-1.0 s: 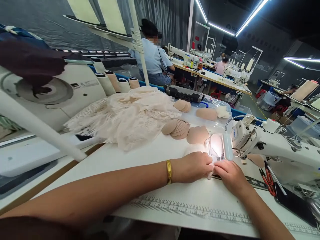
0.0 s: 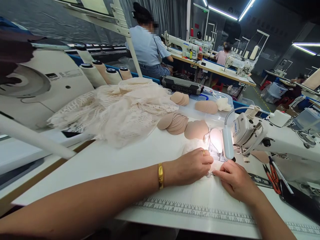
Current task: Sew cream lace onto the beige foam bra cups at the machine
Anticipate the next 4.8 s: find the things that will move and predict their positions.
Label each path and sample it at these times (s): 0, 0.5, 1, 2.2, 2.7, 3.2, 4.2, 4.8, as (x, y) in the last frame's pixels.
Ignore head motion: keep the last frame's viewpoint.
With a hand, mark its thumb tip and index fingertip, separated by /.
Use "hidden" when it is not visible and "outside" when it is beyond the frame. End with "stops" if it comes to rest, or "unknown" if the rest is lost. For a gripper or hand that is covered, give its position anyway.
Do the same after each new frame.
lace-covered beige bra cup: (202, 156) (203, 156) (212, 155) (216, 156) (215, 155) (215, 150) (192, 192) (200, 188)
left hand: (209, 169)/(203, 174) (210, 171)/(205, 175) (217, 164)/(212, 166) (219, 158)/(215, 161) (220, 159)/(216, 161) (215, 153)/(214, 157) (188, 179)/(193, 172) (193, 167)/(195, 171)
right hand: (224, 174)/(214, 176) (224, 175)/(213, 176) (226, 169)/(220, 167) (227, 164)/(222, 164) (227, 165)/(222, 164) (227, 163)/(222, 161) (207, 203)/(220, 175) (209, 194)/(222, 172)

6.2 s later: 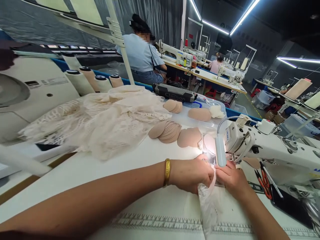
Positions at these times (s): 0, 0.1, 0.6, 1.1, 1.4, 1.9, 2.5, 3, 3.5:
lace-covered beige bra cup: (210, 190) (209, 190) (211, 187) (212, 185) (213, 182) (212, 175) (211, 171) (215, 168) (215, 168)
right hand: (223, 170)/(215, 175) (225, 173)/(215, 176) (226, 173)/(217, 173) (226, 172)/(216, 169) (227, 172)/(216, 169) (223, 175)/(214, 176) (223, 179)/(217, 182) (229, 169)/(223, 166) (229, 170)/(223, 164)

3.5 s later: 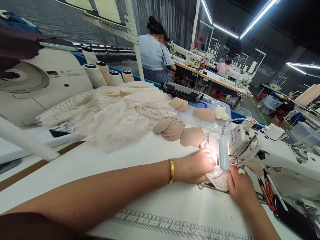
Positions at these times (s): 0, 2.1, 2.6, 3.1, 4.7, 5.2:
lace-covered beige bra cup: (216, 171) (212, 167) (214, 166) (214, 165) (211, 160) (210, 156)
right hand: (231, 175)/(225, 167) (227, 178)/(217, 171) (229, 176)/(219, 164) (229, 175)/(219, 164) (227, 181)/(221, 183) (225, 177)/(220, 180)

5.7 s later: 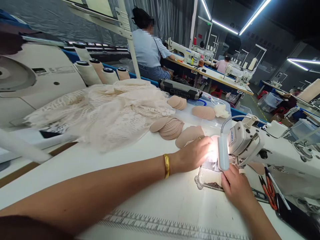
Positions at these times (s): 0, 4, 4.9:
sheer cream lace piece: hidden (122, 84) (167, 209)
small thread snips: hidden (244, 193) (194, 202)
left hand: (207, 154)/(205, 160) (125, 41)/(113, 40) (182, 209)/(202, 176)
right hand: (225, 174)/(221, 175) (246, 200)/(245, 191) (198, 201)/(197, 201)

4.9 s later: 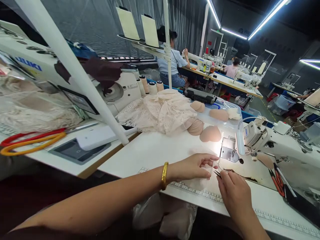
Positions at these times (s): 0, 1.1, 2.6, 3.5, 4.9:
sheer cream lace piece: (199, 179) (209, 187) (210, 184) (216, 161) (222, 151)
beige foam bra cup: (210, 134) (210, 134) (211, 170) (217, 158) (224, 151)
small thread snips: (218, 174) (272, 178) stops
left hand: (210, 179)/(221, 160) (205, 185)/(201, 188) (210, 160)/(206, 160) (213, 159)/(209, 163) (226, 161)/(224, 160)
right hand: (220, 176)/(218, 177) (232, 176)/(227, 175) (231, 155)/(220, 166) (227, 165)/(221, 165) (235, 164)/(229, 164)

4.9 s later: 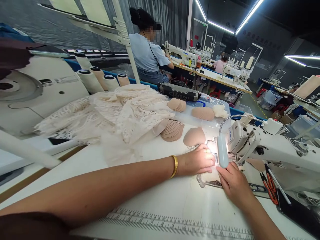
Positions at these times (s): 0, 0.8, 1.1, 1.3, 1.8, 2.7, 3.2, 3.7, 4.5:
sheer cream lace piece: (207, 159) (206, 154) (206, 153) (206, 151) (203, 166) (195, 193) (196, 188) (198, 184) (201, 184)
beige foam bra cup: (209, 159) (209, 156) (209, 155) (210, 153) (204, 169) (197, 200) (199, 197) (201, 194) (205, 193)
right hand: (223, 174)/(216, 174) (224, 174)/(218, 174) (224, 173)/(218, 173) (223, 171)/(218, 170) (212, 173)/(215, 161) (208, 195)/(219, 171) (210, 191)/(218, 170) (212, 190)/(220, 169) (212, 189)/(221, 170)

